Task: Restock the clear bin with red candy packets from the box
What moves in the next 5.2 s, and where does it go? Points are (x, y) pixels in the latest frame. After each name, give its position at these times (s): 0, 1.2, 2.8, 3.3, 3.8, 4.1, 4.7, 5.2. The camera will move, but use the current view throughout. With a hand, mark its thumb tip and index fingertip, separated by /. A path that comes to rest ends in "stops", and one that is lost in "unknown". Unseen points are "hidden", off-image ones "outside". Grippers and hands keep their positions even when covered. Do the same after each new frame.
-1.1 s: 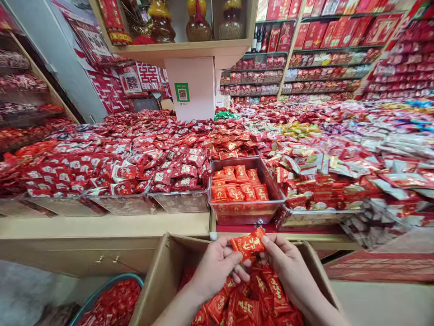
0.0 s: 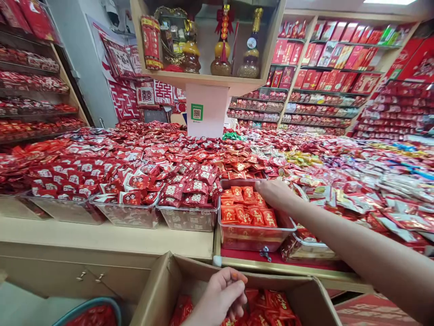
red candy packet with gold lettering: hidden hidden hidden hidden hidden (253, 314) (267, 249) (231, 186)
left hand: (248, 279)/(244, 284) outside (154, 307)/(157, 275) outside/(214, 325) (240, 315)/(254, 315) (251, 293)/(254, 272) (253, 230)/(255, 219) (236, 233)/(244, 233)

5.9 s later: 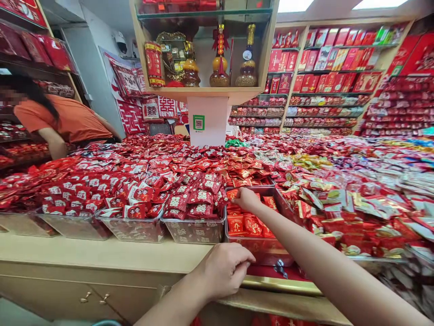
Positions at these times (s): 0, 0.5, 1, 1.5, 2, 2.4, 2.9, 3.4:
left hand: (246, 265)/(260, 266) (249, 262)/(258, 262) (255, 270)/(264, 271) (245, 268)/(254, 269) (250, 217)/(248, 216) (256, 220)/(253, 214) (244, 214)/(245, 211) (250, 212)/(246, 206)
right hand: (233, 202)/(237, 199) (277, 313)/(281, 321) outside outside (265, 218)/(262, 198) (267, 221)/(264, 214) (265, 218)/(264, 217) (260, 231)/(255, 228)

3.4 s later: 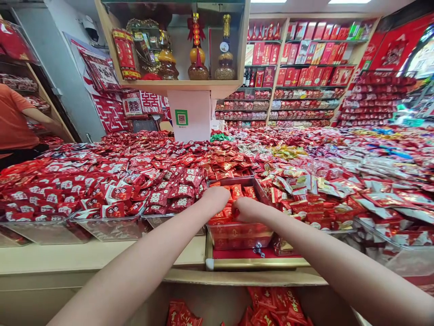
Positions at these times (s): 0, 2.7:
left hand: (229, 203)/(226, 198) outside/(268, 275)
right hand: (238, 219)/(234, 218) outside/(260, 316)

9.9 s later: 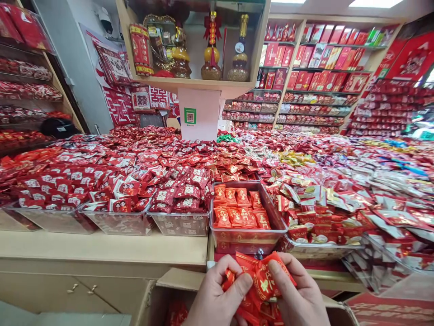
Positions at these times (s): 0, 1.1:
bunch of red candy packets: (254, 284) (245, 276)

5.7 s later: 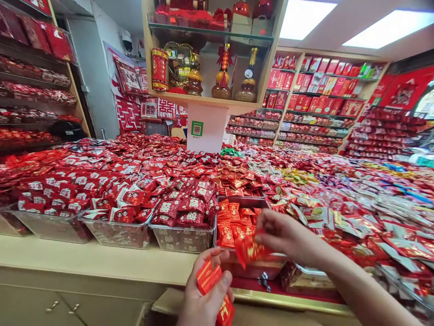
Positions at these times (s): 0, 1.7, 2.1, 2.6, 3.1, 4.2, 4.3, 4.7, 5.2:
bunch of red candy packets: (215, 292) (241, 301) (234, 291) (236, 297) (230, 292) (231, 291) stops
left hand: (232, 273)/(221, 257) (247, 307)/(240, 266) (243, 292)/(232, 253) (242, 288)/(228, 254) (236, 279)/(224, 256) stops
right hand: (255, 236)/(258, 235) (255, 294)/(250, 287) (253, 298)/(253, 275) (260, 305)/(258, 323) (259, 290)/(259, 296) (245, 308)/(247, 272) (245, 311)/(246, 273) (246, 311)/(246, 278) (250, 312)/(248, 280)

